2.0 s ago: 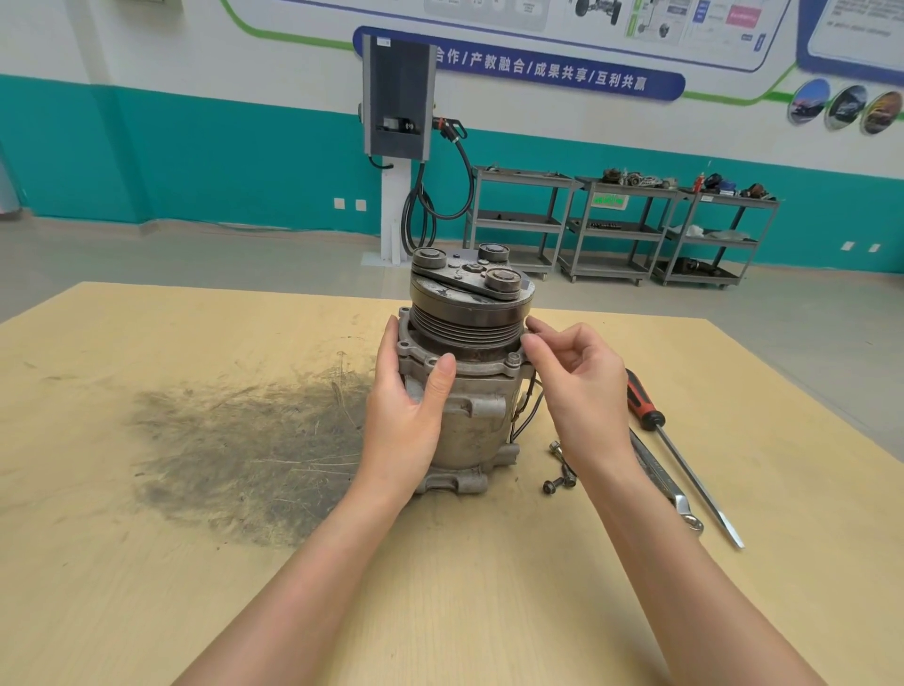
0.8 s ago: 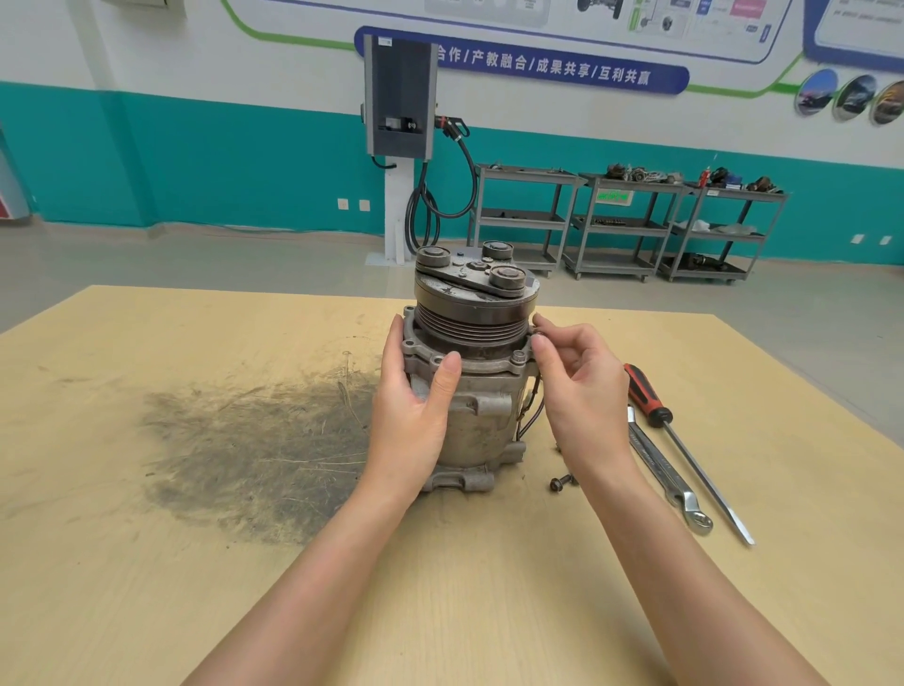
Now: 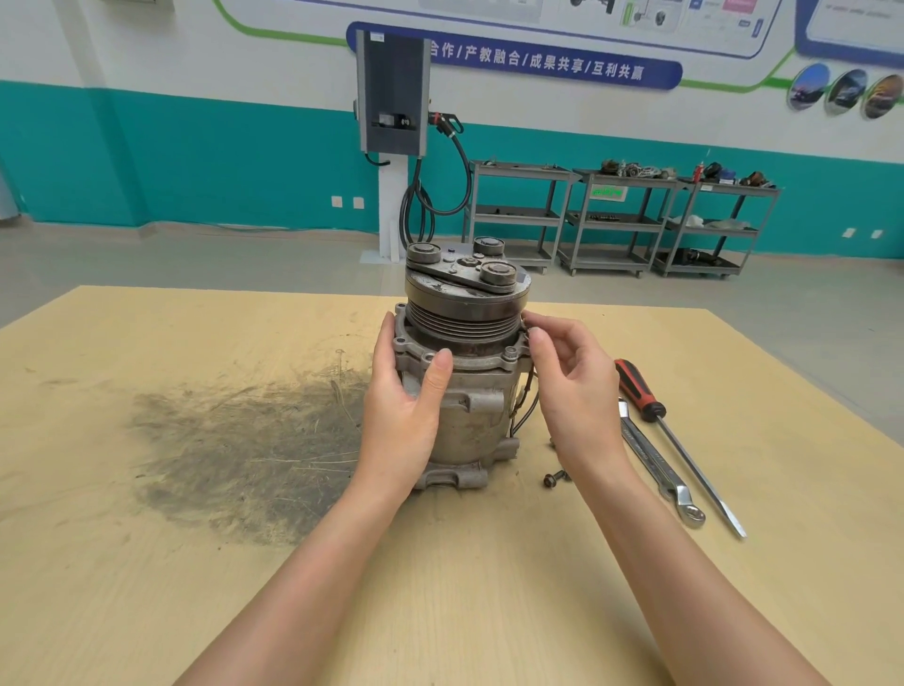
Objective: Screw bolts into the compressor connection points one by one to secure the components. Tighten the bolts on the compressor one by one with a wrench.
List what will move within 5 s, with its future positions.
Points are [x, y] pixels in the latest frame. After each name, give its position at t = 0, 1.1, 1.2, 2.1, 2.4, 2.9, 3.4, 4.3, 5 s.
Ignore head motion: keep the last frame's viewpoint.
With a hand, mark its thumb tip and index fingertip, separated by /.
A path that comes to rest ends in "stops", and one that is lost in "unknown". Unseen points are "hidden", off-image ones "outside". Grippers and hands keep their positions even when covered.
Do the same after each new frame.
silver open-end wrench: [644, 455] [644, 455] [644, 455] [644, 455] [644, 455] [644, 455] [644, 455] [644, 455] [633, 433]
right hand: [534, 333]/[525, 322] [530, 334]/[525, 317] [532, 335]/[524, 314] [538, 333]/[525, 322] [527, 329]/[532, 339] [531, 338]/[524, 326] [534, 335]/[524, 325] [635, 366]/[633, 370] [633, 444]/[641, 441]

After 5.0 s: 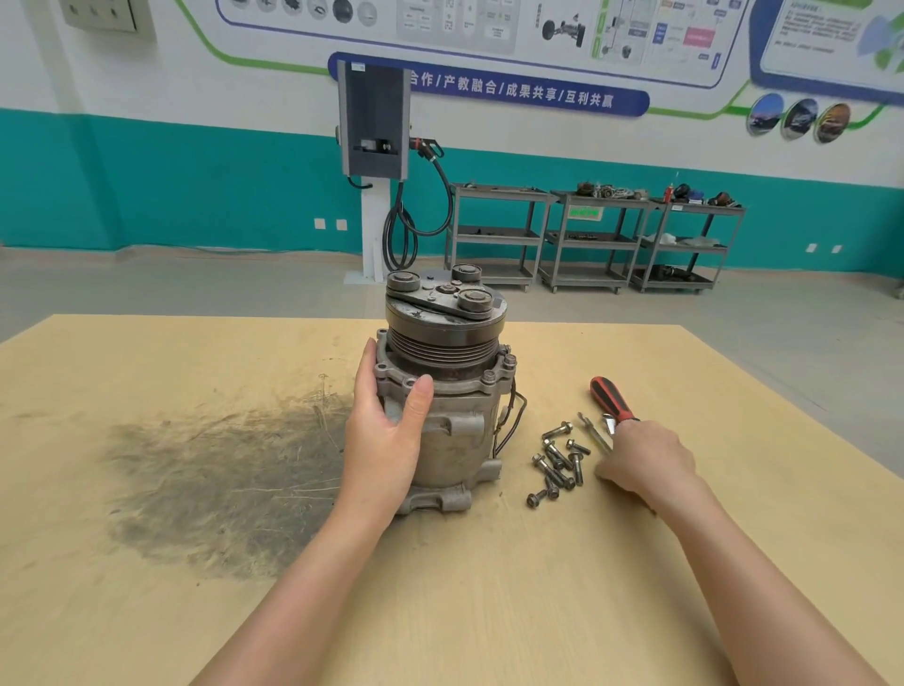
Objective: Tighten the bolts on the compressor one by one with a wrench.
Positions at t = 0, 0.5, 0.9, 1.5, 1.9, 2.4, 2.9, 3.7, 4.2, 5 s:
silver open-end wrench: [610, 451] [576, 317] [544, 322] [544, 334] [596, 390] [588, 332] [583, 342] [569, 394] [582, 329] [557, 336]
left hand: [428, 376]/[371, 330] [428, 378]/[375, 332] [426, 376]/[372, 330] [428, 375]/[373, 329] [428, 373]/[371, 330] [427, 375]/[372, 329] [430, 373]/[374, 328] [430, 375]/[375, 329] [452, 432]/[378, 357] [455, 453]/[389, 376]
right hand: [613, 460]/[620, 458] [563, 319]/[554, 323] [536, 321]/[531, 323] [533, 333]/[534, 333] [555, 360]/[555, 374] [587, 313]/[556, 336] [572, 321]/[555, 342] [524, 360]/[515, 374] [582, 306]/[547, 334] [554, 312]/[534, 337]

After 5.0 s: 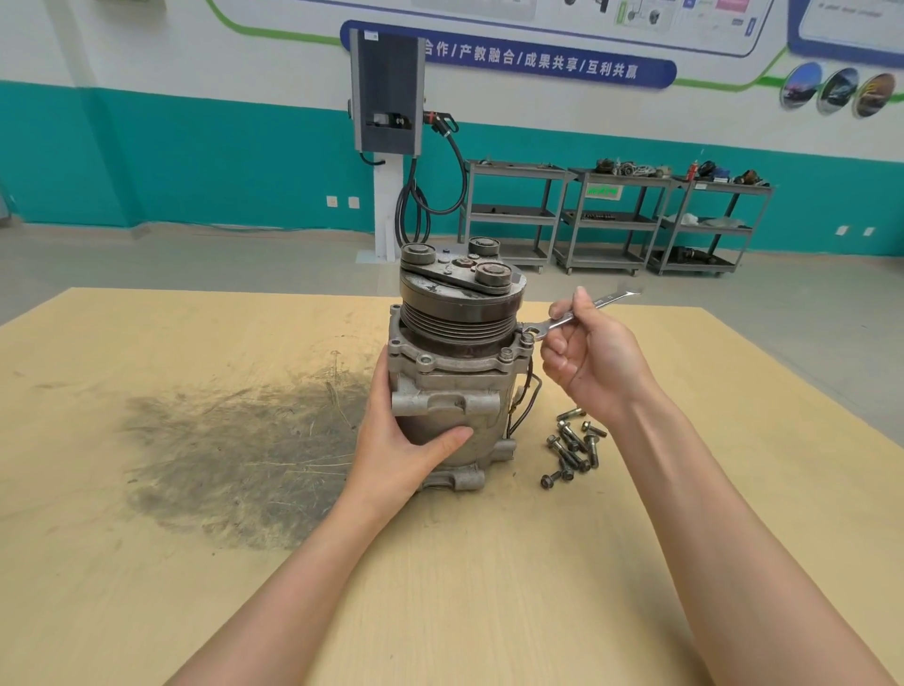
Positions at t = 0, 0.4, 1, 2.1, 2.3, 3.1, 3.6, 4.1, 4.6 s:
silver open-end wrench: [581, 313] [579, 309] [623, 295] [562, 300] [548, 301] [656, 291] [569, 308] [632, 327] [610, 295]
right hand: [575, 290]/[553, 315] [574, 288]/[550, 315] [623, 273]/[576, 305] [543, 287]/[541, 302] [538, 288]/[529, 307] [614, 275]/[580, 302] [555, 291]/[543, 315] [579, 304]/[549, 329] [593, 277]/[557, 312]

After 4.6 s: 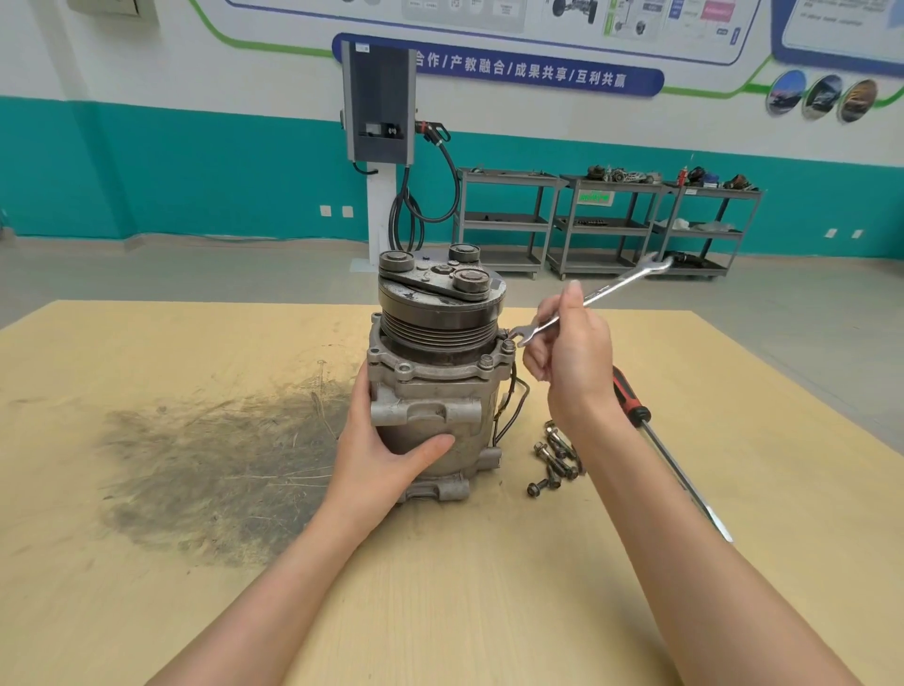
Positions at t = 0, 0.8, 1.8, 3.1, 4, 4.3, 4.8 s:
silver open-end wrench: [590, 300] [557, 315] [593, 307] [532, 306] [595, 382] [626, 311] [560, 314]
right hand: [574, 283]/[538, 318] [533, 306]/[517, 319] [567, 297]/[524, 326] [514, 296]/[507, 315] [568, 336]/[556, 364] [637, 288]/[584, 312] [573, 283]/[541, 313]

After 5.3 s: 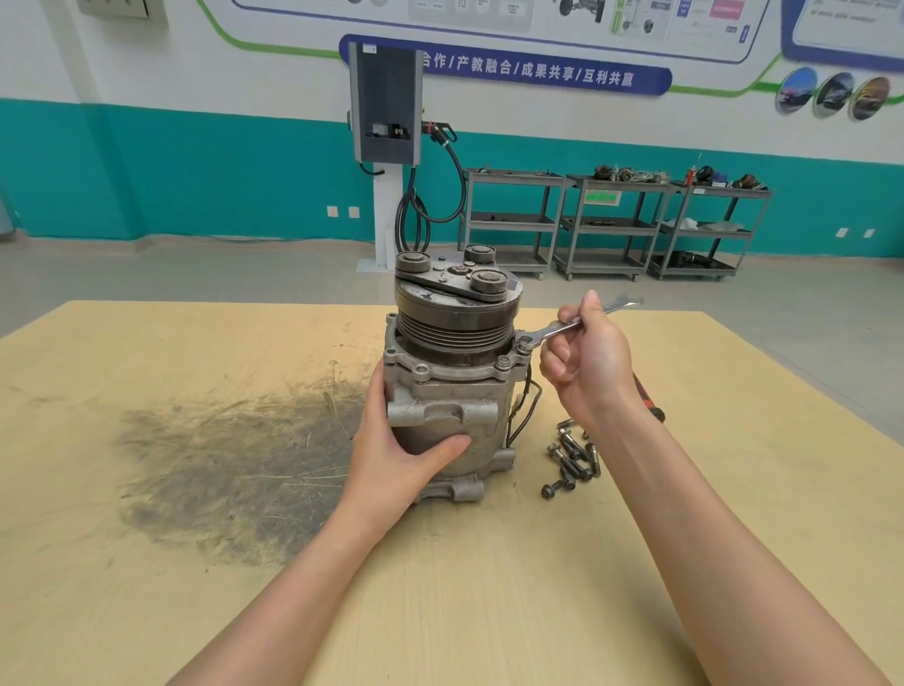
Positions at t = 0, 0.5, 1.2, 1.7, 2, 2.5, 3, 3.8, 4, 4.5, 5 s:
silver open-end wrench: [578, 321] [579, 322] [584, 317] [591, 327] [586, 328] [586, 327] [601, 322] [642, 329] [621, 312] [573, 327] [627, 340]
right hand: [587, 295]/[560, 320] [586, 296]/[562, 319] [593, 292]/[567, 315] [600, 309]/[571, 324] [594, 307]/[568, 323] [592, 309]/[569, 323] [596, 300]/[576, 322] [634, 297]/[580, 325] [617, 289]/[586, 317] [574, 298]/[555, 325] [600, 304]/[559, 338]

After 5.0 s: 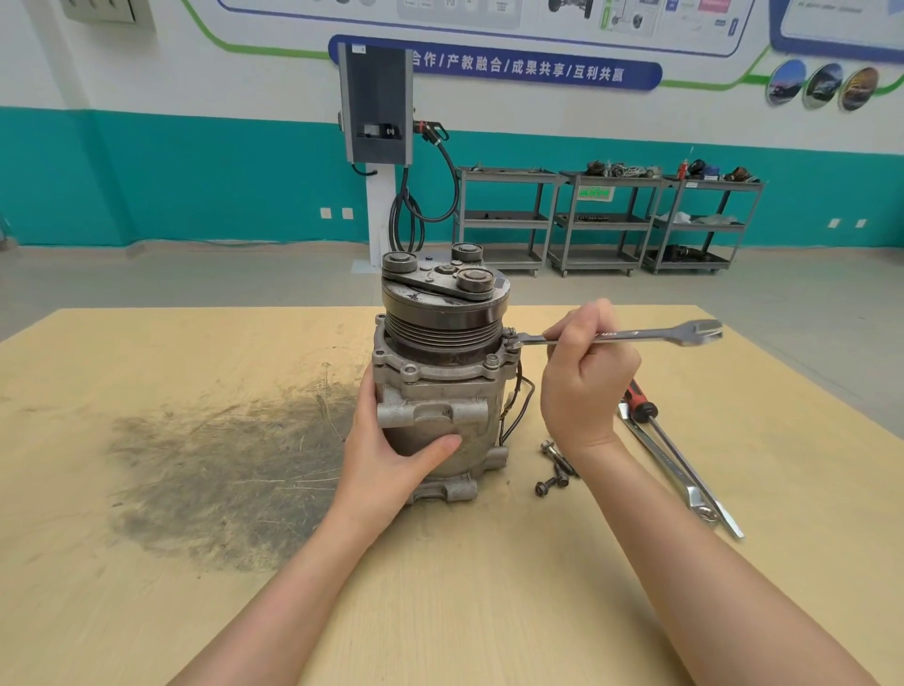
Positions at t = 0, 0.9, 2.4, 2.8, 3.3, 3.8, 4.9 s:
silver open-end wrench: [614, 335] [566, 319] [609, 327] [589, 309] [567, 318] [581, 320] [596, 303]
right hand: [586, 301]/[547, 335] [565, 291]/[545, 320] [578, 295]/[540, 332] [588, 281]/[552, 316] [566, 293]/[540, 322] [581, 296]/[547, 323] [596, 275]/[554, 313]

